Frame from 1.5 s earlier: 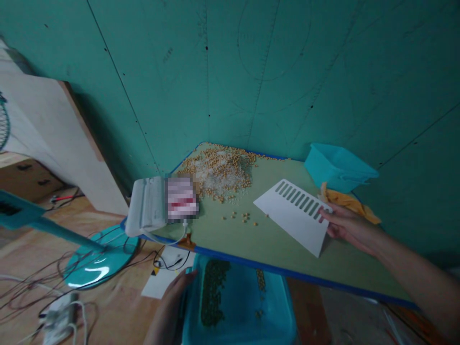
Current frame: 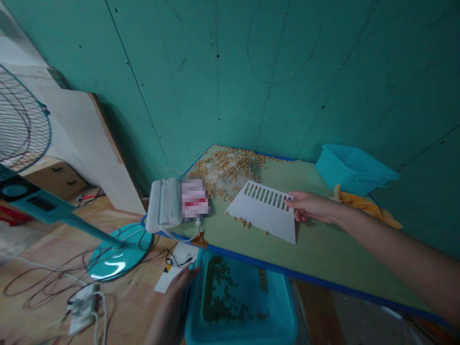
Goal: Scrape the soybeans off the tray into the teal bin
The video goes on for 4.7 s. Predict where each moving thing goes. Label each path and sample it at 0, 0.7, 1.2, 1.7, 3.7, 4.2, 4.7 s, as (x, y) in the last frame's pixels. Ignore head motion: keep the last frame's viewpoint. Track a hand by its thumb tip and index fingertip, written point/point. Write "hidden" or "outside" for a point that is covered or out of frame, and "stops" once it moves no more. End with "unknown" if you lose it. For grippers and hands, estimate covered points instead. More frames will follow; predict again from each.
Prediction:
white slotted plastic scraper: (264, 210) (263, 224) (262, 233) (265, 233) (262, 193) (256, 192) (253, 193)
small cluster of soybeans: (245, 223) (239, 241) (241, 253) (242, 254) hidden hidden hidden
left hand: (200, 266)/(203, 260) (204, 265)/(205, 257) (206, 265)/(203, 262) (203, 265)/(206, 256) (197, 274)/(201, 267) (195, 277)/(200, 270) (195, 279)/(201, 270)
right hand: (283, 203)/(284, 205) (281, 213)/(284, 216) (281, 220)/(284, 222) (286, 220)/(287, 224) (282, 185)/(280, 185) (275, 184)/(273, 184) (270, 183)/(266, 181)

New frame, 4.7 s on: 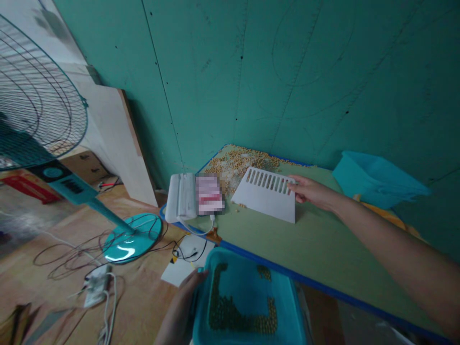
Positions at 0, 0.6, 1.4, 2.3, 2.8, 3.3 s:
white slotted plastic scraper: (266, 194) (268, 201) (268, 232) (275, 213) (266, 243) (262, 221)
teal bin with soybeans: (248, 305) (246, 302) (243, 294) (248, 297) (252, 302) (252, 303)
right hand: (285, 185)/(280, 183) (287, 191)/(282, 189) (290, 219)/(289, 222) (302, 211)/(302, 214) (315, 256)/(303, 260) (297, 240)/(286, 240)

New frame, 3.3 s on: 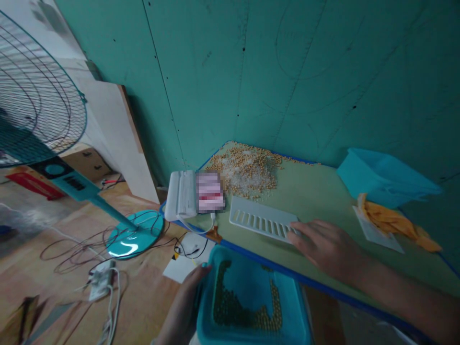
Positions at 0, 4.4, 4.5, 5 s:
white slotted plastic scraper: (263, 219) (324, 170) (322, 173) (321, 183)
teal bin with soybeans: (252, 302) (264, 284) (264, 286) (265, 292)
left hand: (208, 267)/(213, 260) (225, 259)/(219, 259) stops
right hand: (300, 239)/(289, 239) (341, 176)/(341, 180) (342, 181)/(342, 186) (349, 194)/(343, 196)

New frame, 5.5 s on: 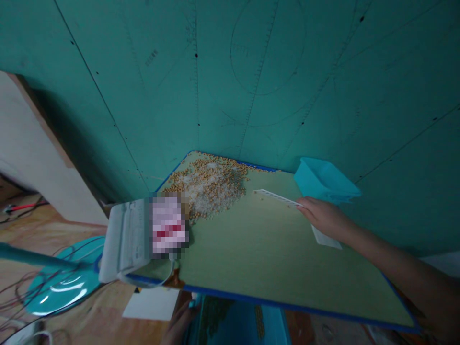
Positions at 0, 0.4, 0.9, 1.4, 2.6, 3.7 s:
white slotted plastic scraper: (277, 197) (276, 208) (271, 231) (263, 265) (255, 200) (257, 204)
teal bin with soybeans: (240, 322) (242, 323) (243, 328) (247, 339) hidden outside

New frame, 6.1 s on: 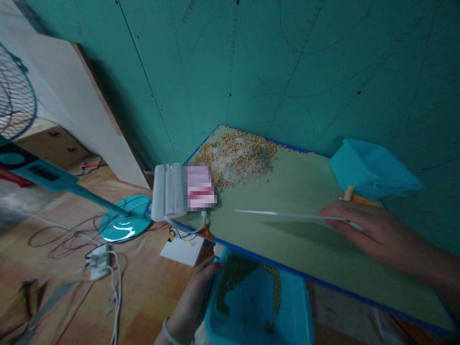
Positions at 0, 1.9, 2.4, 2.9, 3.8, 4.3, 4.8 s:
white slotted plastic scraper: (287, 216) (278, 172) (294, 171) (294, 181) (294, 197) (288, 199) (285, 213)
teal bin with soybeans: (257, 301) hidden (250, 271) (255, 276) (252, 277) (248, 278) (249, 280)
right hand: (333, 225)/(319, 223) (303, 174)/(297, 175) (322, 179)/(316, 181) unknown

